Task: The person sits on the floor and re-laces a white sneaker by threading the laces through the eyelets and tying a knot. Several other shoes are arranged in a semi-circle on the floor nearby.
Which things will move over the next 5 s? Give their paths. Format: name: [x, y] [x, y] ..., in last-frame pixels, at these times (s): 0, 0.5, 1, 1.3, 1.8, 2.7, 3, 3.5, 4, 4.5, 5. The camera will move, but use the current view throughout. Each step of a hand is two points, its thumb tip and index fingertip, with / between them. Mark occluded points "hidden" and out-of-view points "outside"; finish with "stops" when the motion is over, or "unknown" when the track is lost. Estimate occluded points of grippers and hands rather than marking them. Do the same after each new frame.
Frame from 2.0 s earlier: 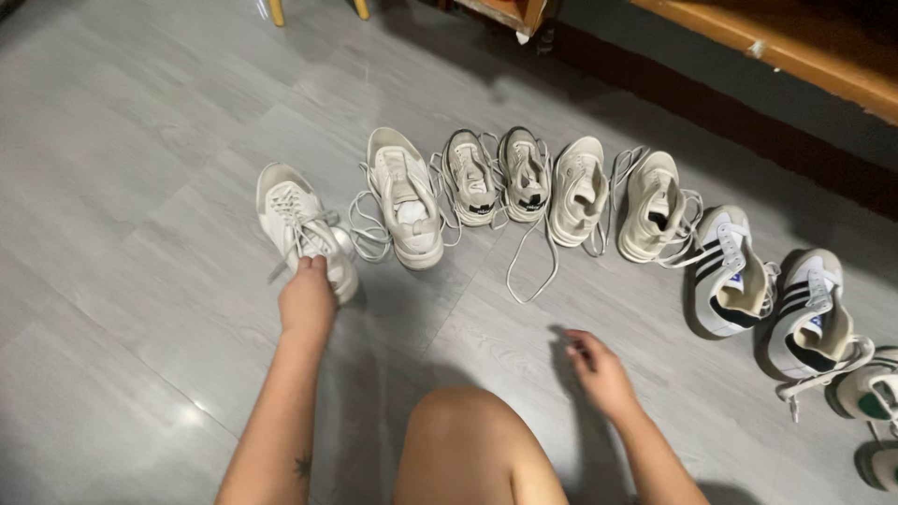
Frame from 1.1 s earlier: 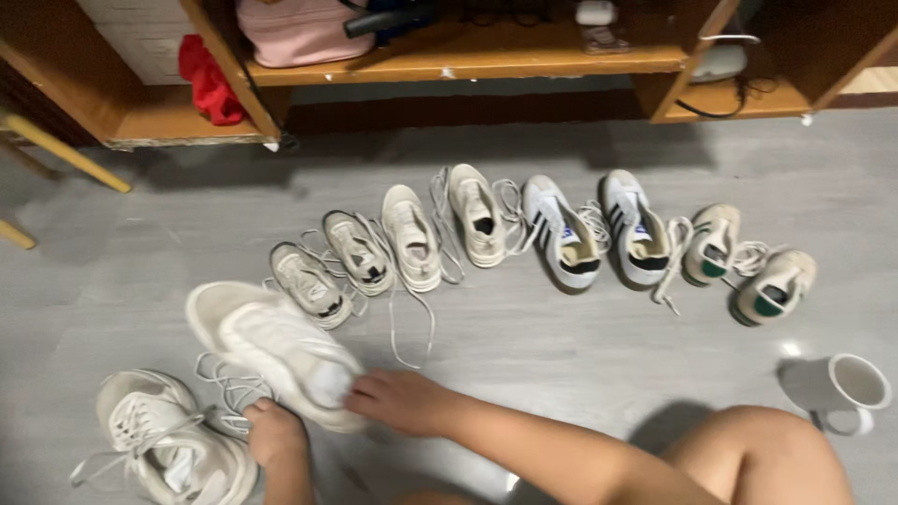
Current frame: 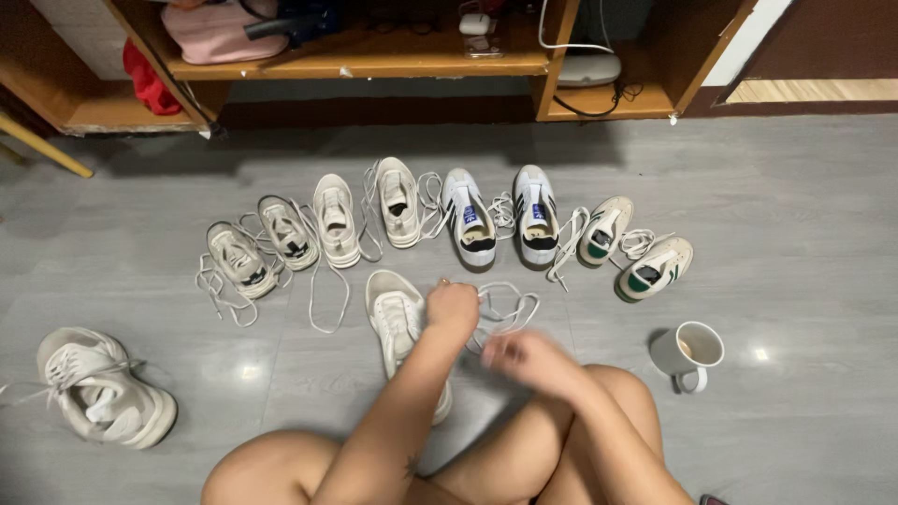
white chunky sneaker: [403, 337] [403, 337] [403, 337] [403, 337] [403, 337] [386, 325] [384, 324] [387, 329] [382, 330] [374, 336] [375, 335]
white shoelace: [502, 307] [490, 253] [476, 257] [503, 262] [524, 322] [530, 316] [531, 318] [528, 311] [525, 306] [513, 309] [511, 306]
left hand: [480, 298]/[475, 301] [411, 264]/[418, 276] [444, 260]/[445, 274] [366, 282]/[374, 295] [428, 296]/[426, 270] [390, 309]/[388, 307] [387, 310]/[385, 312] [387, 304]/[388, 307] [363, 287]/[362, 287] [348, 311]/[355, 305] [362, 320]/[363, 310]
right hand: [490, 358]/[482, 350] [582, 243]/[574, 239] [492, 256]/[486, 260] [595, 247]/[592, 259] [483, 299]/[477, 281] [406, 298]/[409, 295] [404, 297]/[400, 296] [399, 295]/[398, 292] [385, 299]/[382, 290] [382, 311]/[382, 308] [371, 310]/[372, 307]

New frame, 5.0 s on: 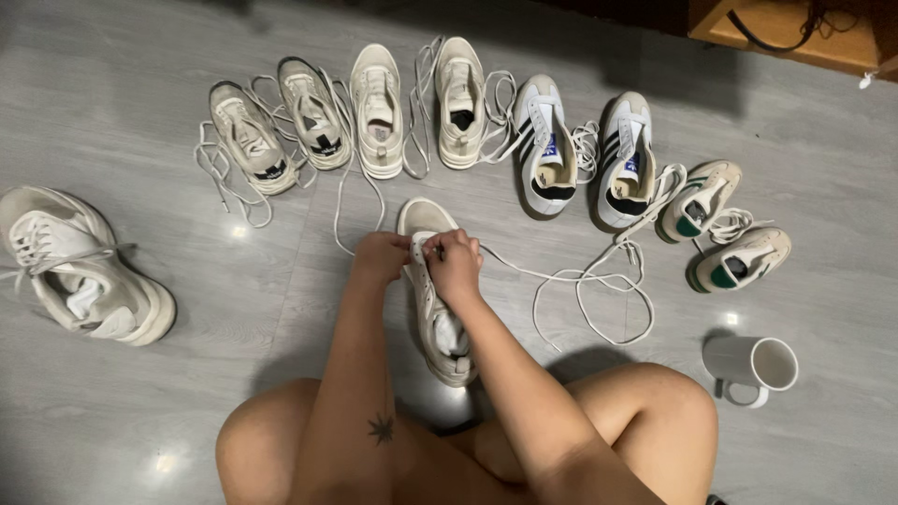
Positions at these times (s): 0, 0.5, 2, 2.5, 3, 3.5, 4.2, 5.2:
white chunky sneaker: [438, 292] [442, 306] [510, 319] [503, 308] [503, 308] [503, 308] [492, 308] [495, 308]
white shoelace: [586, 288] [595, 299] [436, 267] [454, 264] [450, 278] [367, 289] [376, 297] [355, 263]
left hand: [412, 258]/[414, 247] [411, 248]/[407, 252] [171, 321]/[177, 332] [252, 345]/[214, 322] [276, 325]/[278, 304] [187, 277]/[196, 266] [309, 320]/[308, 305] [171, 272]/[161, 259]
right hand: [427, 252]/[428, 250] [426, 258]/[427, 250] [524, 313]/[538, 295] [609, 290]/[602, 264] [556, 181]/[572, 138] [187, 317]/[157, 298] [498, 280]/[524, 253] [493, 290]/[532, 254]

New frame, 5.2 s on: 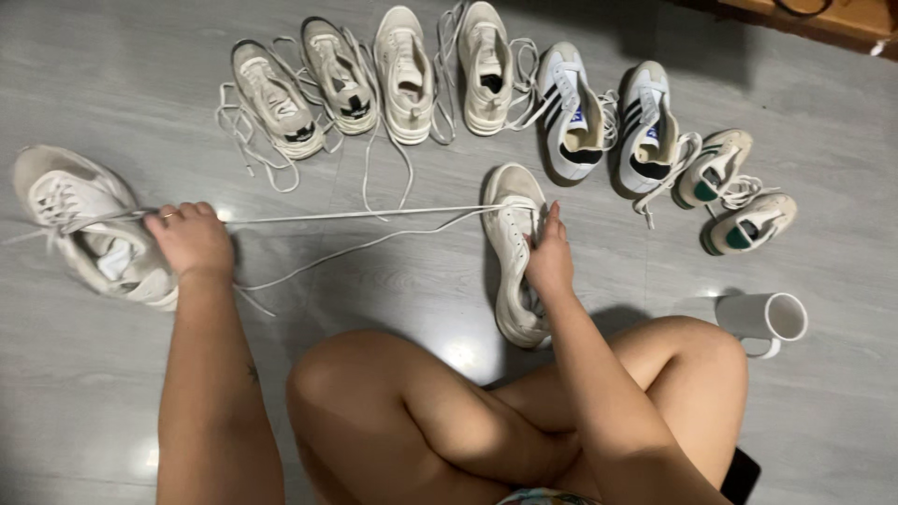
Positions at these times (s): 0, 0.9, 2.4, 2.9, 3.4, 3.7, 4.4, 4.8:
white shoelace: [379, 215] [407, 238] [573, 207] [571, 218] [569, 227] [559, 230] [585, 344] [483, 228]
left hand: [201, 217]/[189, 204] [346, 266]/[301, 202] [466, 231]/[461, 236] [491, 238]/[475, 239] [352, 204]/[355, 219] [231, 246]/[235, 247] [460, 48]/outside [524, 146]/[525, 149]
right hand: [522, 235]/[559, 200] [524, 234]/[551, 201] [865, 191]/[852, 197] outside outside outside [660, 8]/outside [579, 136]/[578, 111]

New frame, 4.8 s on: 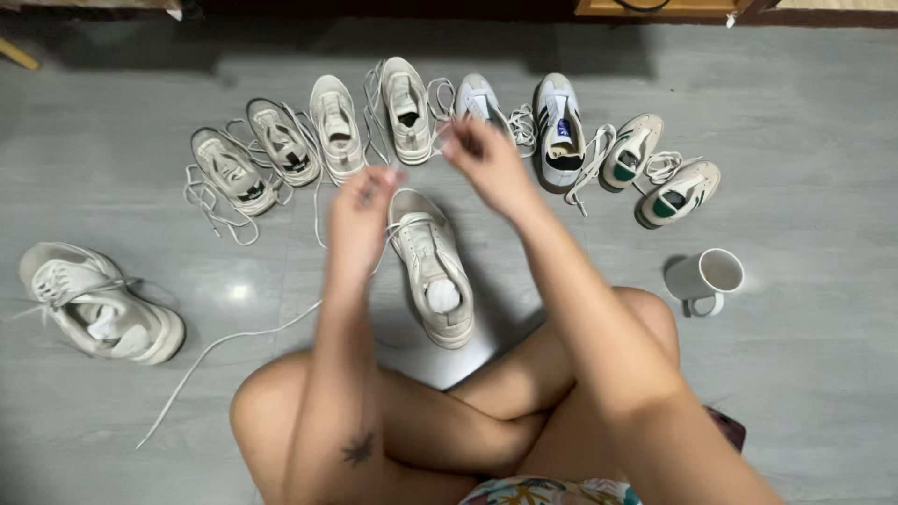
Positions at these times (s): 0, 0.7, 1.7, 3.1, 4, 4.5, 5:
white shoelace: [379, 252] [369, 276] [455, 242] [435, 211] [428, 229] [434, 239] [443, 241]
left hand: [390, 177]/[396, 179] [439, 241]/[435, 239] [434, 243]/[386, 204] [410, 180]/[405, 176] [407, 232]/[410, 246] [423, 234]/[415, 219] [415, 248]/[396, 243]
right hand: [441, 158]/[439, 139] [465, 242]/[455, 233] [663, 177]/[645, 183] [430, 199]/[425, 179] [428, 221]/[431, 219] [432, 242]/[432, 235] [456, 221]/[454, 215]

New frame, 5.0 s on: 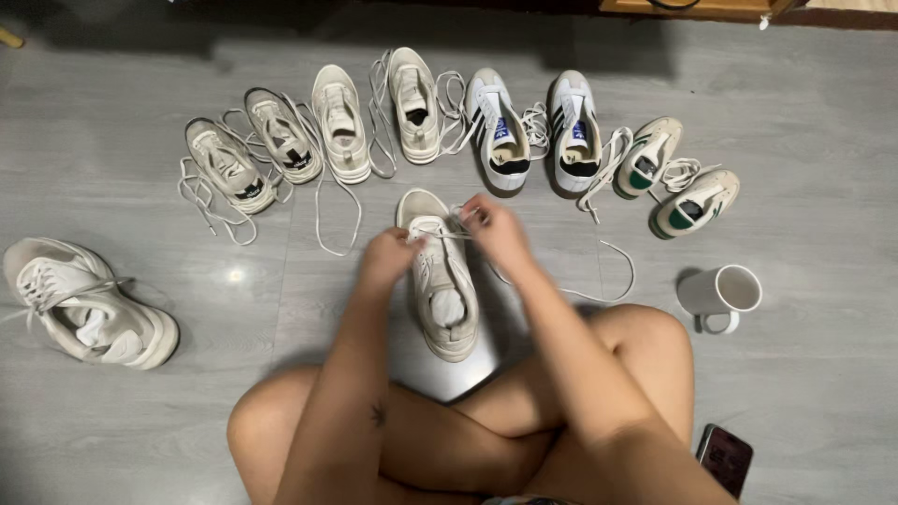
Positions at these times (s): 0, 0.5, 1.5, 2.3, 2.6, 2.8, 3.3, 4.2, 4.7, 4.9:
white shoelace: [452, 238] [482, 246] hidden [426, 241] [429, 234] [418, 233] [442, 240] [436, 243] [433, 252] [453, 248]
right hand: [468, 219]/[465, 212] [428, 239]/[431, 238] [433, 258]/[467, 207] [449, 238]/[453, 236] [459, 231]/[467, 232] [416, 262]/[418, 260] [476, 231]/[483, 238] [655, 202]/[647, 202] [591, 174]/[582, 160] [453, 198]/[449, 180]

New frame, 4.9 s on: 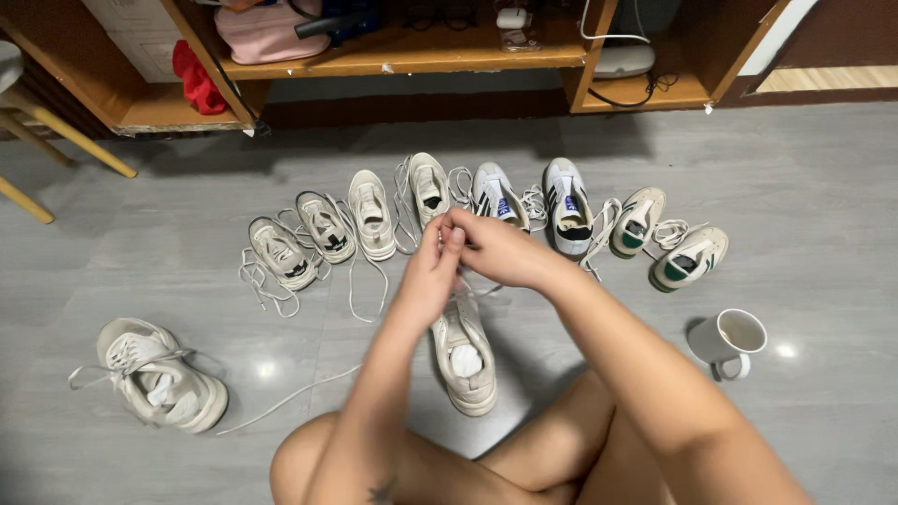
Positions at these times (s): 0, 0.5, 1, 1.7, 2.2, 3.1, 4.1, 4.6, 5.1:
white chunky sneaker: [463, 345] [463, 345] [463, 345] [460, 329] [457, 335] [484, 342] [469, 339] stops
white shoelace: [463, 292] [422, 288] [434, 289] [420, 318] [419, 316] [517, 324] [487, 306] [449, 300] [460, 265]
left hand: [452, 243]/[451, 228] [396, 256]/[397, 248] [426, 286]/[429, 281] [458, 304]/[458, 305] [458, 303]/[459, 304] [491, 330]/[466, 309] [464, 338]/[442, 328] [408, 276]/[395, 271] [398, 283]/[399, 291]
right hand: [459, 249]/[456, 236] [478, 245]/[467, 244] [472, 265]/[472, 258] [483, 306]/[477, 297] [474, 313]/[473, 301] [693, 207]/[693, 204] [523, 309]/[516, 290] [472, 304]/[473, 282] [519, 252]/[512, 255]

